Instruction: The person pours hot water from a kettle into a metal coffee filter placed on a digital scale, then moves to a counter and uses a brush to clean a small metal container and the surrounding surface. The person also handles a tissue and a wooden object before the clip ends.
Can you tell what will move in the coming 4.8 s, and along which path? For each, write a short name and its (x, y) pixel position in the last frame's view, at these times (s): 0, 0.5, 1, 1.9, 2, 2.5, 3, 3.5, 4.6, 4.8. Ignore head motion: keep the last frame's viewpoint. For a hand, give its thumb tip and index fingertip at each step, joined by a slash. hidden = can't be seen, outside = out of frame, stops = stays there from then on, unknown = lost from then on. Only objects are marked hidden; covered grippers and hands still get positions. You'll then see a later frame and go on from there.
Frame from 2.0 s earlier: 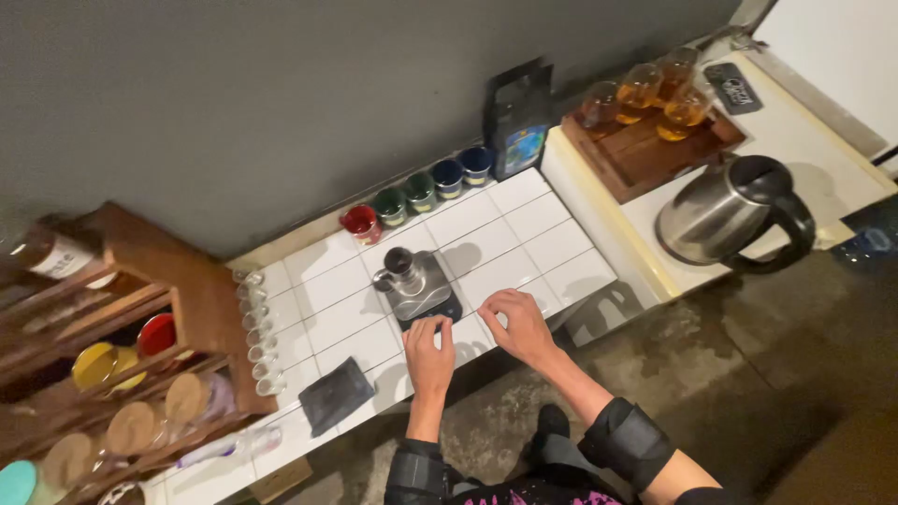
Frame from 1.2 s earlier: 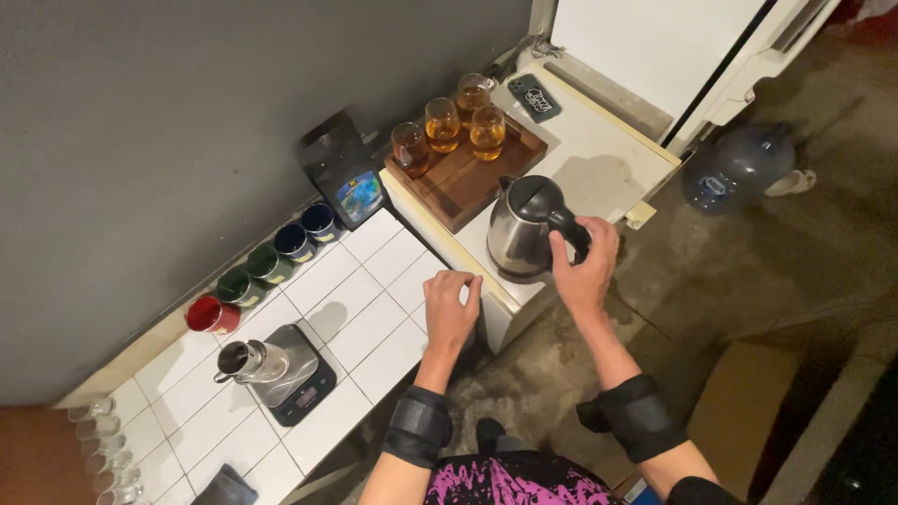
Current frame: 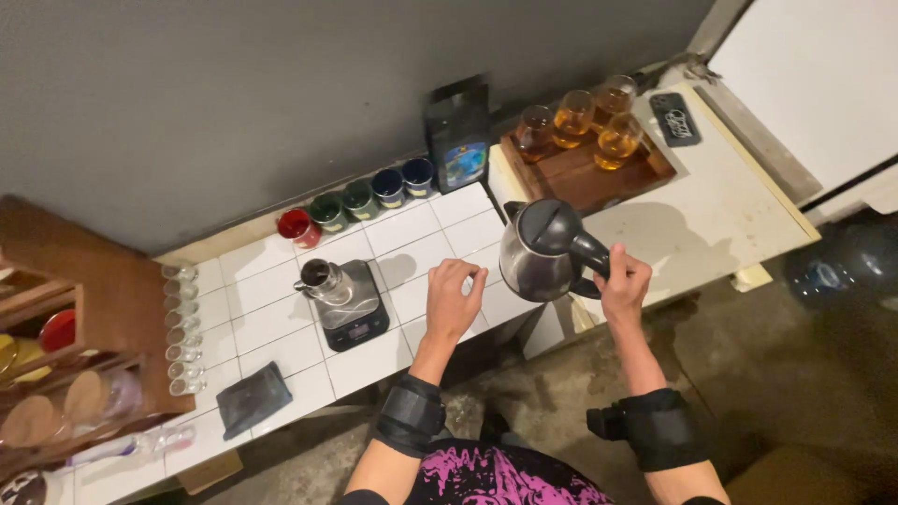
steel electric kettle with black handle: (546, 251) (431, 253) (376, 258) (354, 243) (353, 240) (352, 234) (348, 233) (349, 231) (339, 231) (338, 230)
left hand: (486, 272)/(479, 274) (352, 279)/(348, 282) (281, 288)/(275, 285) (285, 287)/(283, 278) (286, 285)/(286, 279) (294, 282)/(295, 285) (295, 280)/(298, 291) stops
right hand: (620, 244)/(605, 271) (470, 223)/(475, 247) (387, 228)/(405, 238) (339, 213)/(374, 219) (333, 211)/(369, 217) (321, 212)/(360, 213) (311, 217)/(345, 206) (309, 215)/(345, 201) (294, 214)/(340, 208) (292, 215)/(327, 199)

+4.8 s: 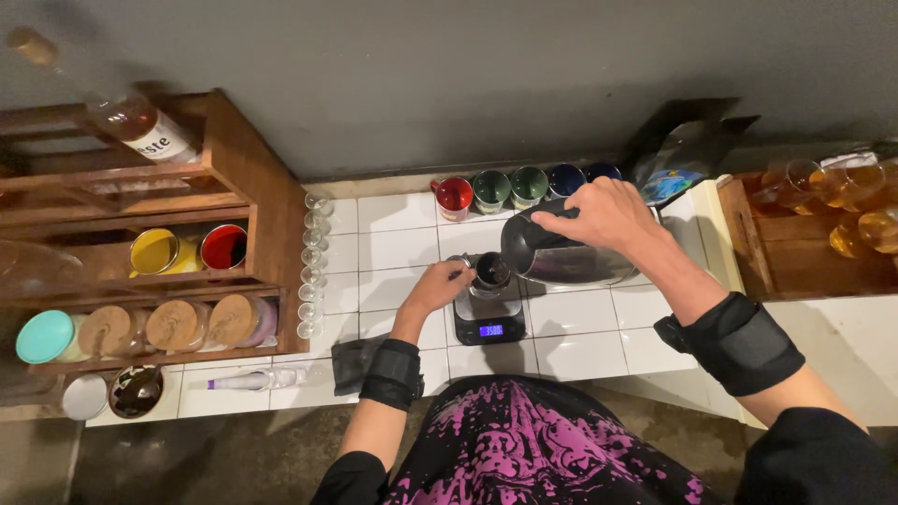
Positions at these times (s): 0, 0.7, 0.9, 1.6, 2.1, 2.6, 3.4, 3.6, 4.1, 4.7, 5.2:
right hand: (540, 223)/(573, 212) (535, 220)/(570, 210) (532, 221)/(567, 208) (525, 232)/(561, 223) (534, 234)/(572, 227) (526, 224)/(562, 208) (529, 237)/(581, 242) (530, 234)/(580, 237) (527, 222)/(566, 210) (525, 233)/(566, 222) (529, 223)/(567, 210)

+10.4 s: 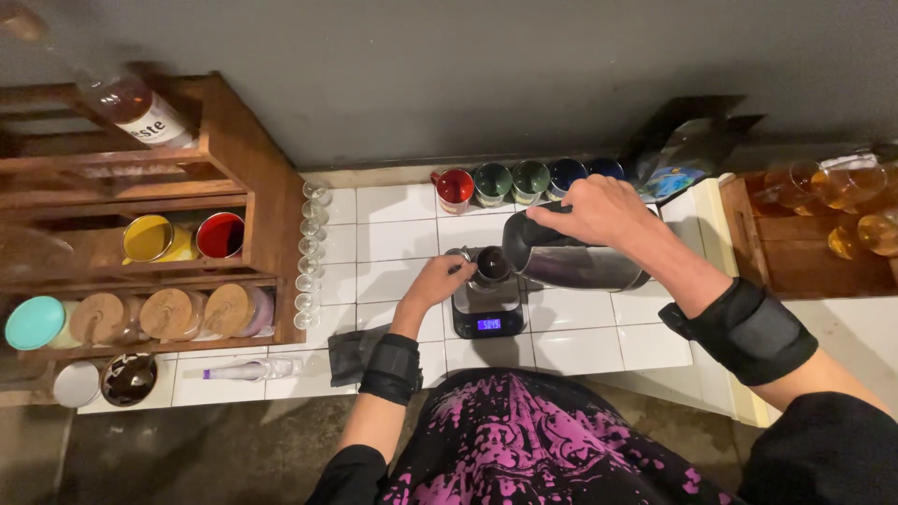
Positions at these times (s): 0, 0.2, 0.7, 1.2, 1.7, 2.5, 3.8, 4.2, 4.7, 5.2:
right hand: (533, 219)/(574, 211) (531, 214)/(571, 205) (529, 222)/(583, 229) (536, 214)/(585, 220) (528, 216)/(570, 206) (530, 216)/(575, 206) (528, 212)/(574, 206) (525, 222)/(574, 223) (530, 214)/(582, 217) (524, 220)/(571, 217)

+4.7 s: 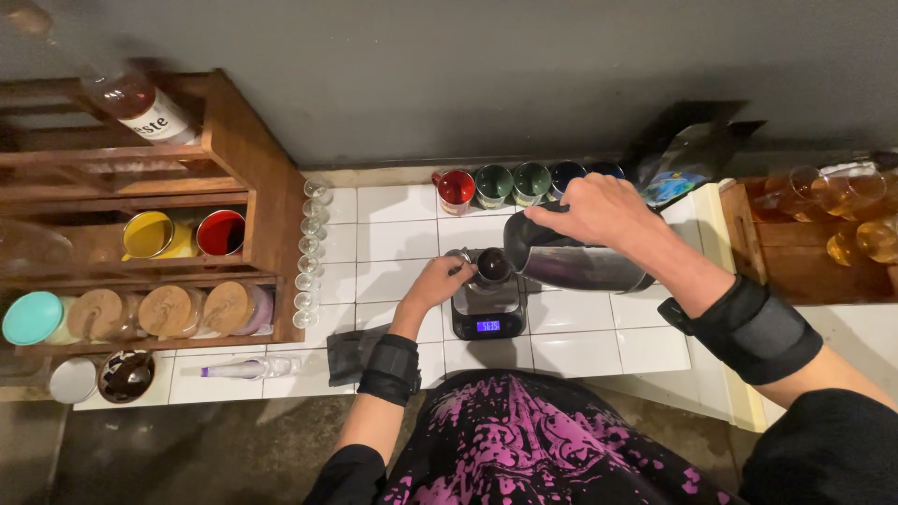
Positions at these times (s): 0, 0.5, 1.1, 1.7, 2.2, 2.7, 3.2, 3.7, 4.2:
right hand: (531, 215)/(583, 219) (526, 221)/(572, 219) (533, 217)/(590, 224) (518, 219)/(573, 225) (532, 225)/(585, 230) (522, 216)/(565, 207) (527, 226)/(573, 226) (525, 213)/(570, 209) (518, 224)/(563, 220)

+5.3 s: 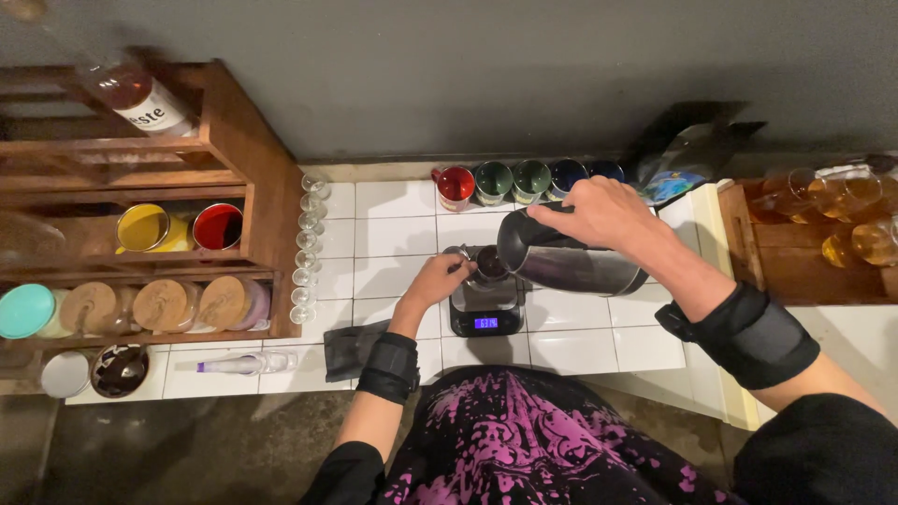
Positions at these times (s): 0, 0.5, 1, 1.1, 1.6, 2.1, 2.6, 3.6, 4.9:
steel electric kettle with black handle: (570, 251) (569, 259) (580, 268) (583, 264) (585, 252) stops
small round metal filter lid: (463, 254) (465, 255) (457, 256) (457, 256) (453, 259) (447, 251) (446, 227) (507, 248) (497, 257)
left hand: (471, 266)/(469, 271) (463, 254)/(462, 256) (445, 269)/(436, 265) (444, 267)/(436, 260) (450, 260)/(442, 256) (437, 255)/(433, 255) (434, 234)/(433, 228) (515, 269)/(502, 226) (503, 278)/(485, 231)
right hand: (533, 213)/(587, 229) (606, 225)/(612, 254) (650, 264)/(632, 293) (650, 268)/(630, 296) (647, 272)/(615, 297) (634, 284)/(604, 293) (621, 252)/(622, 246) (524, 260)/(515, 261) (525, 263)/(522, 257)

